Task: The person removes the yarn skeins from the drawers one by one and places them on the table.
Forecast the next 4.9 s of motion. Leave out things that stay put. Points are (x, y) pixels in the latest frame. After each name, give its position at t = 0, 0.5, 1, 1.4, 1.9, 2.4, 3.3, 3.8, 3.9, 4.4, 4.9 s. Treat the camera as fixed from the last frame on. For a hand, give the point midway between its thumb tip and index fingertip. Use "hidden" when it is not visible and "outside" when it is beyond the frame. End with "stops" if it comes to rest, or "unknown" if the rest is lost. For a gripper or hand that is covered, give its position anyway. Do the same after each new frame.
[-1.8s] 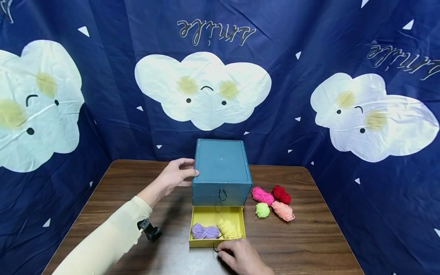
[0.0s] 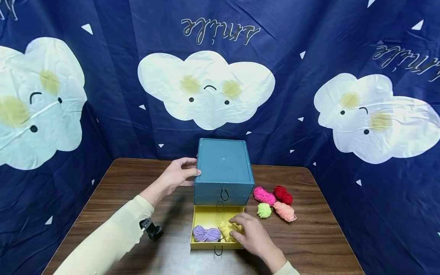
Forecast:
yellow yarn skein: (228, 231) (228, 231) (226, 231) (227, 231) (232, 231) (239, 223) (259, 220) stops
right hand: (225, 229) (220, 228) (219, 231) (220, 228) (222, 225) (232, 218) (252, 219) stops

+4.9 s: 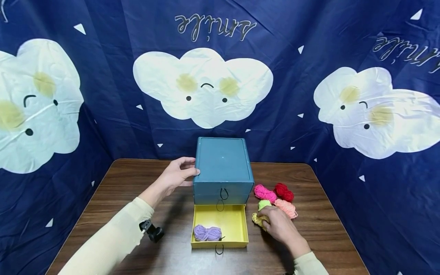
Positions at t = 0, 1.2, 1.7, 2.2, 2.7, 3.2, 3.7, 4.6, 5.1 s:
purple yarn skein: (208, 233) (208, 233) (208, 233) (208, 233) (208, 233) (208, 234) (209, 235) (216, 229) (225, 224)
right hand: (254, 221) (232, 223) (222, 226) (214, 228) (208, 233) (207, 234) (209, 235) (217, 227) (227, 223)

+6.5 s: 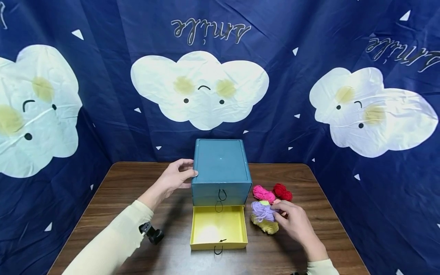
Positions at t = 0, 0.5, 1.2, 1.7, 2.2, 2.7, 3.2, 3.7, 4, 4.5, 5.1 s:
purple yarn skein: (264, 212) (277, 215) (286, 223) stops
right hand: (268, 213) (280, 217) (290, 225) (290, 226) (284, 222) (268, 224) (252, 233) (240, 239) (233, 243) (224, 248) (217, 254)

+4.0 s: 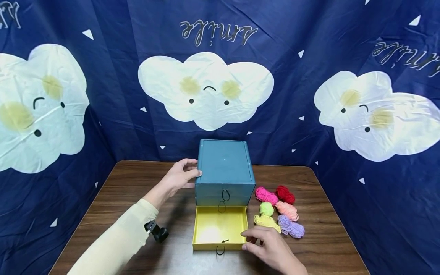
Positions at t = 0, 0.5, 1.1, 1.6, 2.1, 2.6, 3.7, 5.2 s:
yellow drawer: (221, 228) (221, 228) (221, 228) (221, 228) (221, 228) (222, 227) (222, 219) (222, 210)
right hand: (236, 243) (228, 248) (220, 254) (215, 259) (215, 262) (215, 262) (217, 243) (217, 218)

